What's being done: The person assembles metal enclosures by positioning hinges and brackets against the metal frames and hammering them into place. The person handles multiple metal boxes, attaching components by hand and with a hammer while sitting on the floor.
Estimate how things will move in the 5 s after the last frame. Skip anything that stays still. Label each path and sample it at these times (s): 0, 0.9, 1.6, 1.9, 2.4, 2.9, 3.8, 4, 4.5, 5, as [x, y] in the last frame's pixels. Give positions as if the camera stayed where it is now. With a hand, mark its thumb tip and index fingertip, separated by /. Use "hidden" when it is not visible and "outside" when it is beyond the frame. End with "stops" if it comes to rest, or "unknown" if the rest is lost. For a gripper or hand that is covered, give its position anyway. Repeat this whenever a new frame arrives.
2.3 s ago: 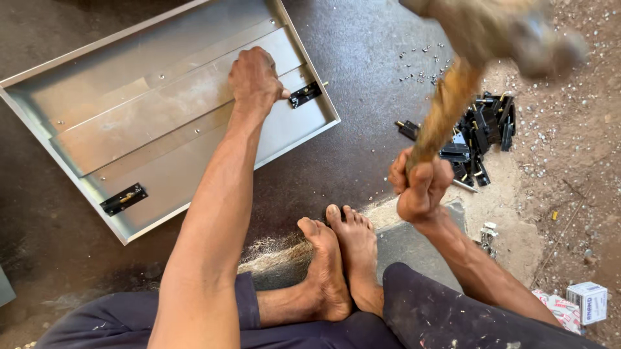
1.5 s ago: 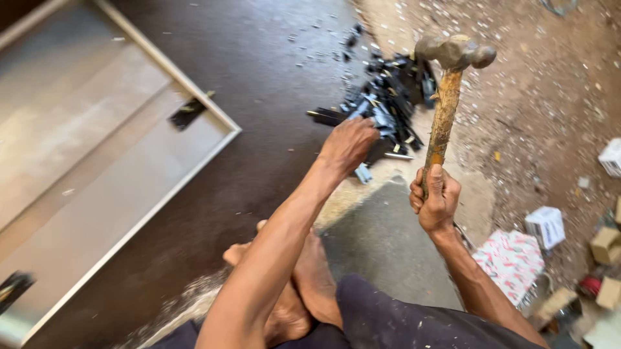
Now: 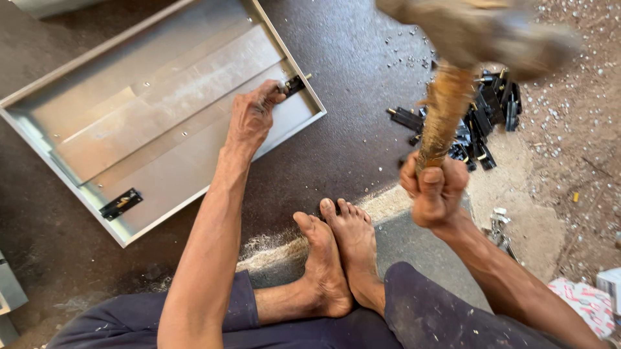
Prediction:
ball-peen hammer with wooden handle: [451, 92] [328, 126] [385, 117] [377, 104] [382, 118] stops
shallow sheet-metal tray: [165, 111] [165, 111] [165, 111] [165, 111] [212, 138] outside outside hidden hidden hidden
shallow sheet-metal tray: hidden hidden hidden hidden outside outside outside outside [184, 126] [188, 158]
thin steel punch: [278, 90] [252, 48] [346, 102] [384, 125] stops
left hand: [274, 95]/[281, 83] [280, 93]/[249, 65] [308, 120]/[294, 106] [292, 84]/[259, 76] [203, 217]/[215, 208] outside outside outside [273, 196]/[261, 175] [242, 228]/[234, 223]
right hand: [426, 175]/[413, 186] [361, 163]/[371, 184] [409, 154]/[418, 167] [383, 136]/[389, 122] [308, 207]/[293, 200] [88, 233]/[58, 225] outside outside [295, 173]/[274, 165] [397, 123]/[401, 94]

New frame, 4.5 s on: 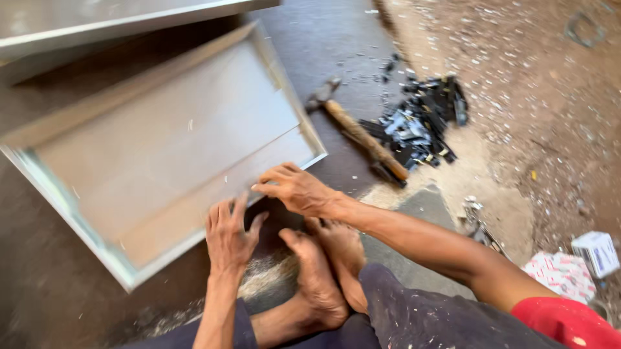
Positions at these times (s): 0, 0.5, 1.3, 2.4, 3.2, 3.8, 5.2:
ball-peen hammer with wooden handle: [353, 130] [353, 130] [353, 130] [353, 130] [353, 130] [355, 131] [387, 96]
shallow sheet-metal tray: [170, 155] [177, 187] [184, 182] [184, 182] [182, 175] [187, 178] [187, 178]
black spring hinge with brass pin: hidden hidden [293, 80] [263, 70] [264, 64] [277, 78] [284, 75]
left hand: [262, 213]/[248, 194] [236, 249]/[228, 245] [261, 141]/[255, 125] [246, 134]/[247, 125] [260, 130]/[255, 118] [272, 120]/[258, 125] [324, 148]/[340, 137]
right hand: [281, 188]/[259, 182] [371, 132]/[370, 105] [351, 84]/[352, 78] [289, 111]/[284, 109] [279, 128]/[285, 125] [374, 160]/[389, 144] [388, 143]/[384, 163]

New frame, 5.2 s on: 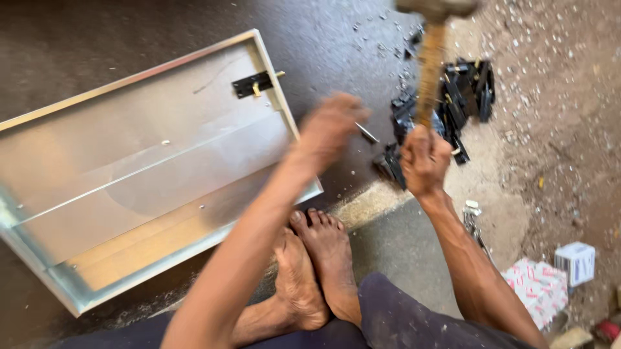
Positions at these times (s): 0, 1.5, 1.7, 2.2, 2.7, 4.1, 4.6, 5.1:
ball-peen hammer with wooden handle: [430, 68] [401, 105] [415, 102] [411, 103] [403, 108] [504, 60] [600, 68] [412, 136]
thin steel punch: [367, 133] [289, 62] [302, 88] [399, 45] stops
thick dark metal cylinder: hidden hidden hidden hidden [367, 170] [295, 56] [294, 47] [340, 102]
left hand: [340, 120]/[361, 110] [288, 63]/[285, 56] [356, 131]/[365, 126] [389, 153]/[397, 142] [357, 162]/[363, 149] [286, 65]/[291, 43] [283, 56]/[285, 33] [297, 84]/[289, 61]
right hand: [422, 133]/[410, 153] [406, 144]/[406, 160] [421, 144]/[421, 168] [418, 139]/[419, 161] [409, 148]/[407, 168] [458, 137]/[428, 134] [477, 126]/[447, 123] [420, 172]/[440, 177]

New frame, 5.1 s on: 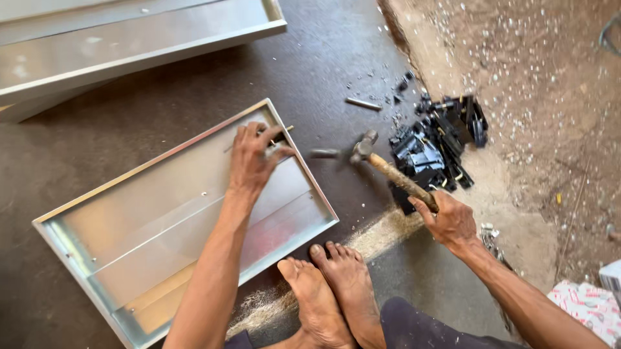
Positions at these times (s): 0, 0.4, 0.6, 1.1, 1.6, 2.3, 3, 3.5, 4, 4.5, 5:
ball-peen hammer with wooden handle: [390, 172] [398, 186] [398, 186] [398, 186] [398, 186] [337, 168] [326, 162] [319, 166] [316, 165] [322, 156] [392, 109]
shallow sheet-metal tray: [189, 223] [189, 223] [189, 223] [220, 247] [215, 252] [204, 218] stops
thick dark metal cylinder: [325, 153] [325, 153] [387, 103] [385, 117] stops
left hand: [286, 145]/[277, 128] [284, 141]/[276, 133] [275, 177]/[262, 174] [295, 273]/[285, 274] [304, 267]/[287, 279] [257, 136]/[226, 109] [261, 130]/[234, 110] [264, 128]/[237, 105] [266, 131]/[230, 101] [267, 129]/[230, 93] [266, 130]/[232, 94]
right hand: [413, 203]/[433, 205] [395, 111]/[396, 105] [392, 96]/[387, 90] [337, 160]/[334, 152] [367, 188]/[368, 173] [370, 207]/[370, 208] [356, 197]/[367, 213] [353, 204]/[361, 215] [349, 196]/[351, 206] [357, 195]/[361, 208] [393, 165]/[379, 175]

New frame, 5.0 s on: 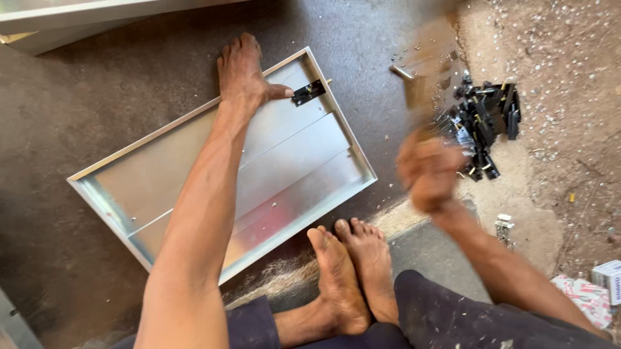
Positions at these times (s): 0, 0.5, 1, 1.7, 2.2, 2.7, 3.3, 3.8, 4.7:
ball-peen hammer with wooden handle: [432, 82] [383, 119] [373, 119] [381, 129] stops
shallow sheet-metal tray: [225, 174] [225, 174] [219, 183] [156, 168] [159, 174] stops
black spring hinge with brass pin: [308, 93] [308, 93] [287, 91] [3, 316] [139, 273] stops
black spring hinge with brass pin: hidden hidden hidden hidden hidden [445, 147] [367, 160] [266, 182] [277, 160]
left hand: [287, 94]/[257, 50] [304, 92]/[283, 80] [311, 206]/[295, 199] [197, 263]/[165, 218] [298, 204]/[276, 189] [348, 186]/[339, 186] [359, 175]/[357, 170] [269, 188]/[261, 171] [272, 170]/[274, 161]
right hand: [426, 140]/[405, 151] [401, 164]/[404, 177] [413, 154]/[415, 146] [284, 190]/[273, 188] [415, 145]/[435, 117] [438, 138]/[447, 123] [408, 158]/[406, 152] [392, 69]/[393, 67] [302, 143]/[293, 130]

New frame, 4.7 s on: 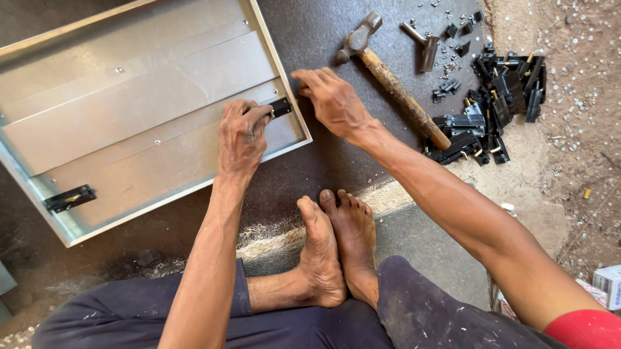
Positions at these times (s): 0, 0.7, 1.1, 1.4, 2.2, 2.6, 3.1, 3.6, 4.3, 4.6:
ball-peen hammer with wooden handle: [393, 85] [393, 85] [393, 85] [385, 88] [334, 114] [330, 44] [337, 42] [404, 156] [393, 152] [397, 151]
shallow sheet-metal tray: [141, 107] [151, 101] [161, 102] [161, 102] [161, 102] [158, 96] [162, 92] [168, 92] stops
black spring hinge with brass pin: [277, 109] [289, 96] [300, 93] [302, 94] [295, 99] [303, 95] [308, 92] [320, 89] stops
thin steel punch: [413, 34] [413, 34] [413, 34] [413, 34] [413, 34] [413, 34] [413, 34] [425, 24] outside outside
left hand: [268, 117]/[270, 107] [284, 106]/[280, 96] [293, 105]/[287, 93] [292, 106]/[288, 96] [294, 103]/[289, 103] [295, 103]/[289, 99] [298, 102]/[291, 95] [399, 29]/[421, 25] [322, 27]/[333, 18] outside
right hand: [304, 91]/[296, 74] [303, 104]/[314, 102] [381, 103]/[404, 90] [404, 133]/[406, 137] [359, 150]/[370, 160] [316, 116]/[341, 111] [318, 108]/[337, 106] [403, 199]/[408, 214] [397, 193]/[405, 207] [402, 193]/[407, 206]

